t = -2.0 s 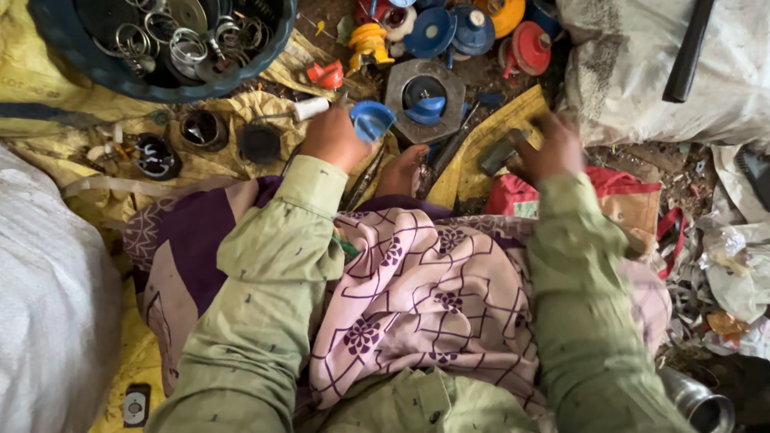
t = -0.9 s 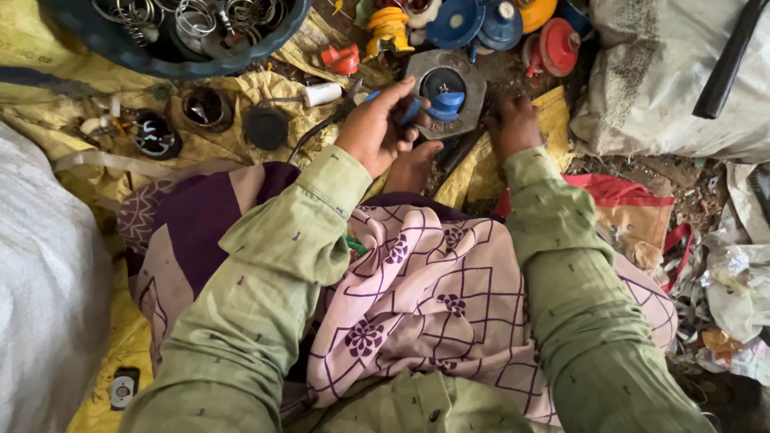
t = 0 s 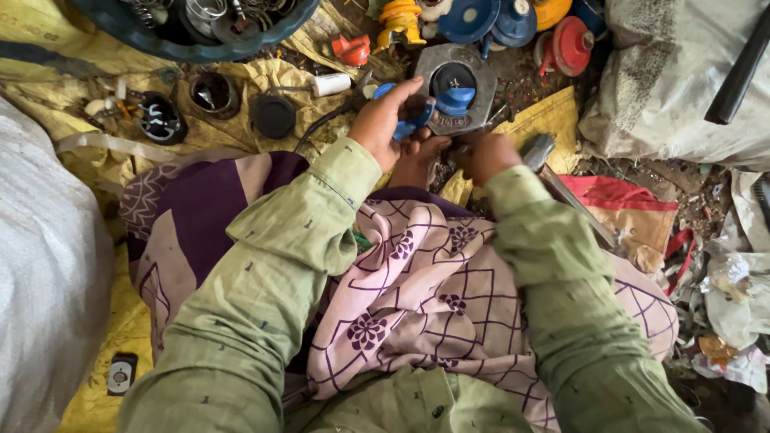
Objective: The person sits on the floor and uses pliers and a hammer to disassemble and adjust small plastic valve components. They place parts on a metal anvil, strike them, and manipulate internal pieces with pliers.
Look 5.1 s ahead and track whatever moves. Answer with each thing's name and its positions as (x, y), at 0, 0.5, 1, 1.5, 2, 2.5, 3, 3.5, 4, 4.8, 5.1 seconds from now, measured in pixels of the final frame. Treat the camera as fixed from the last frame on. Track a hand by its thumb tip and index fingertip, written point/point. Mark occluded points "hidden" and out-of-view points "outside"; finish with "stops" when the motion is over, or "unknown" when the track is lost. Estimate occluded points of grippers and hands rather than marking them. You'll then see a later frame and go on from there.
blue valve cup with white collar: (401, 111) (392, 117) (345, 123) stops
round blue valve cover: (469, 16) (469, 16) (469, 16) (490, 32) (418, 118) (410, 113) (408, 109) (408, 120) (417, 149) (420, 148) (424, 145)
black rubber and metal diaphragm disc: (452, 82) (452, 82) (452, 82) (452, 82) (458, 88) (456, 84) (454, 81) (470, 99) (452, 124) (443, 129) (439, 127)
left hand: (414, 81)/(426, 103) (409, 86)/(417, 98) (413, 72)/(429, 94) (393, 53)/(416, 71) (397, 55)/(419, 74) (401, 62)/(407, 66) (401, 62)/(408, 61) (415, 71)/(419, 70) (448, 95)/(445, 109) (445, 93)/(438, 98) (438, 87)/(440, 102)
right hand: (453, 154)/(458, 147) (453, 151)/(468, 149) (475, 77)/(496, 46) (522, 34)/(518, 26) (459, 130)/(474, 81) (530, 93)/(523, 95) (461, 108)/(478, 59) (472, 98)/(484, 83) (455, 124)/(468, 87) (442, 120)/(452, 104) (439, 121)/(448, 108)

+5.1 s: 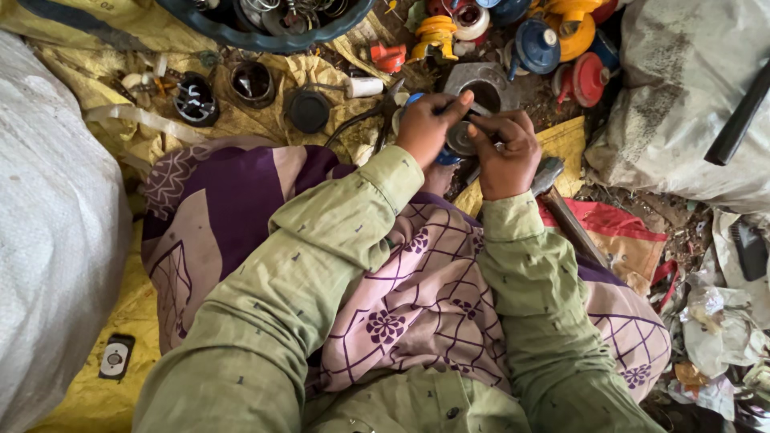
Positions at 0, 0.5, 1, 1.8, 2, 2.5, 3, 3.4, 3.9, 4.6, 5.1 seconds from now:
round blue valve cover: (448, 152) (451, 146) (446, 140) (448, 155) (450, 156) (449, 155) (449, 145) (447, 132) (397, 60) (410, 79) (355, 123)
black rubber and metal diaphragm disc: (464, 136) (464, 134) (469, 129) (469, 141) (469, 140) (465, 138) (470, 134) (464, 121) (431, 151) (521, 134) (520, 169)
small blue plastic fragment: hidden hidden hidden hidden hidden hidden hidden hidden (390, 55) (402, 72) (356, 143)
left hand: (470, 99)/(466, 114) (467, 93)/(468, 109) (475, 100)/(467, 97) (484, 116)/(476, 110) (477, 108)/(469, 109) (470, 102)/(466, 117) (476, 101)/(464, 97) (463, 83)/(462, 90) (365, 15)/(389, 32) (386, 29)/(404, 28) (312, 130)/(346, 117)
right hand: (468, 130)/(478, 119) (468, 138)/(473, 124) (480, 135)/(487, 117) (472, 135)/(485, 129) (465, 138)/(478, 127) (459, 143)/(471, 135) (470, 137)/(486, 121) (463, 137)/(483, 135) (443, 171)/(458, 165) (538, 145)/(552, 145) (533, 167)/(545, 157)

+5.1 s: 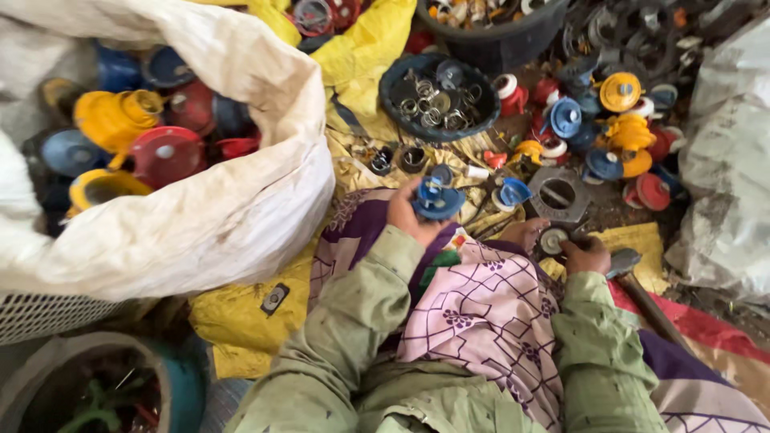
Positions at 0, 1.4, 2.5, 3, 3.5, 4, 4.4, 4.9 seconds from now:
metal pliers: (484, 202) (484, 202) (484, 202) (484, 202) (484, 202) (484, 202) (468, 206) (460, 204)
blue valve cup with white collar: (513, 192) (513, 192) (513, 192) (513, 192) (488, 209) (524, 218) (560, 263) (555, 267)
round blue valve cover: (437, 201) (324, 5) stops
left hand: (413, 179)/(429, 177) (440, 180)/(441, 168) (444, 244)/(445, 241) (486, 213)/(490, 197) (484, 220)/(493, 205) (522, 223)/(516, 211) (461, 223)/(456, 218) (463, 219)/(451, 219)
right hand: (563, 239)/(573, 234) (574, 287)/(566, 289) (518, 307)/(525, 308) (521, 281)/(530, 288) (516, 279)/(525, 278) (578, 248)/(558, 244) (619, 259)/(574, 247) (619, 269)/(574, 251)

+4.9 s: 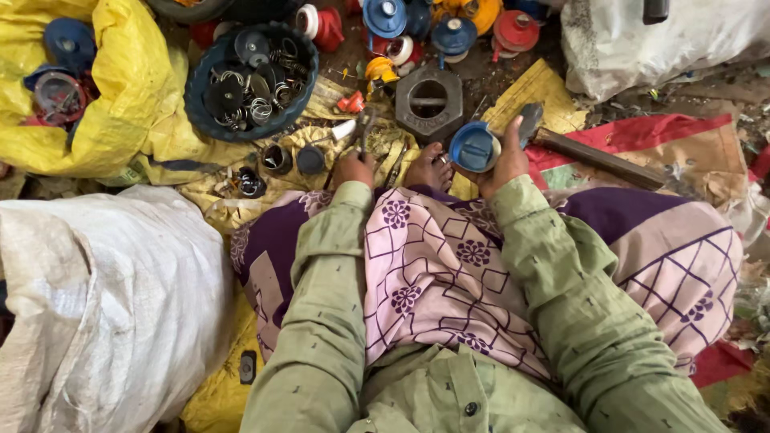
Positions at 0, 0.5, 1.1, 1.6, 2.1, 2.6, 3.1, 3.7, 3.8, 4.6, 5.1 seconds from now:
hammer with wooden handle: (575, 149) (575, 149) (575, 149) (575, 149) (575, 149) (575, 149) (575, 149) (575, 149) (575, 149) (560, 139) (577, 135)
metal pliers: (361, 138) (305, 98) (475, 236) (472, 247) (470, 254) (472, 248) (468, 244) (433, 244) (401, 221) (380, 159) (387, 154)
blue valve cup with white collar: (474, 148) (479, 149) (512, 170) (530, 191) (526, 188) (513, 193) (510, 190) (477, 183) (436, 155) (392, 115) (393, 110)
left hand: (370, 153)/(362, 158) (323, 111)/(322, 113) (458, 254)/(480, 234) (461, 266)/(464, 272) (433, 258)/(443, 291) (464, 267)/(463, 284) (471, 271)/(463, 271) (450, 287)/(434, 259) (414, 264)/(393, 229) (387, 186)/(365, 174) (376, 178)/(371, 171)
right hand: (523, 118)/(476, 125) (516, 113)/(485, 123) (579, 129)/(519, 142) (610, 149)/(536, 155) (601, 135)/(542, 118) (519, 141)/(498, 152) (523, 145)/(507, 151) (491, 129)/(486, 136) (508, 98)/(512, 95) (556, 140)/(578, 132) (548, 148)/(581, 134)

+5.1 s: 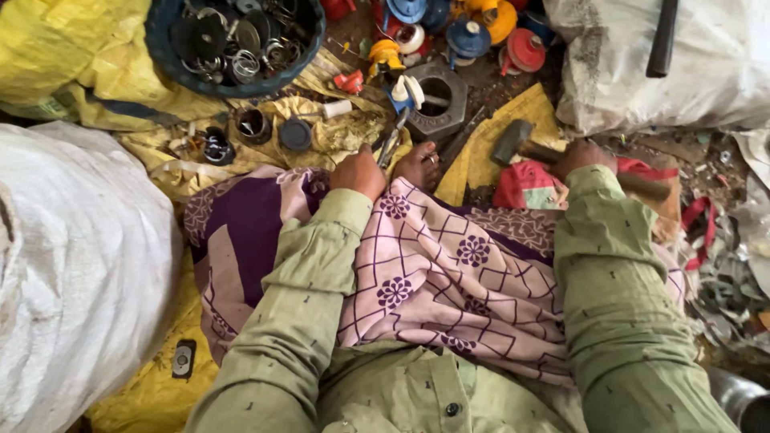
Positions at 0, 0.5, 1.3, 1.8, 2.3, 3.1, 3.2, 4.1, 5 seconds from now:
hammer with wooden handle: (553, 158) (589, 51) (535, 74) (478, 97) (496, 91) (695, 47) (547, 74) (554, 140) (561, 164)
metal pliers: (390, 142) (396, 141) (388, 159) (384, 125) (380, 127) (385, 138) (385, 135) (358, 152) (412, 178)
blue valve cup with white collar: (405, 95) (412, 101) (417, 125) (410, 104) (417, 108) (424, 117) (424, 113) (432, 43) (432, 43)
left hand: (373, 165)/(367, 157) (375, 164)/(370, 163) (396, 172)/(376, 175) (387, 138)/(361, 157) (388, 129)/(365, 145) (383, 138)/(364, 168) (384, 139)/(364, 166) (356, 168)/(340, 175) (406, 196)/(403, 179)
right hand: (540, 166)/(569, 158) (576, 101)/(541, 107) (526, 102)/(519, 108) (474, 122)/(489, 129) (490, 116)/(495, 125) (576, 92)/(553, 94) (475, 120)/(489, 129) (527, 144)/(570, 148) (456, 140)/(441, 154)

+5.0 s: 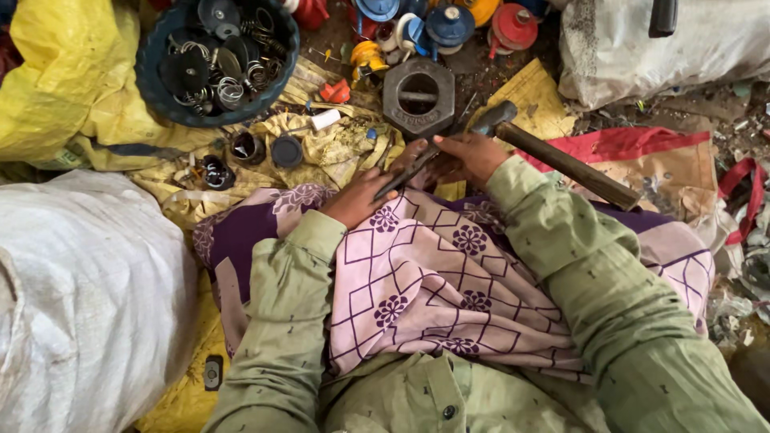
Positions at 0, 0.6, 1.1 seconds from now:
metal pliers: (403, 176) (384, 174) (375, 168)
left hand: (397, 196)/(395, 178) (382, 189)/(372, 194) (366, 127)/(363, 124)
right hand: (439, 136)/(428, 149) (443, 176)/(440, 168) (447, 137)/(454, 126)

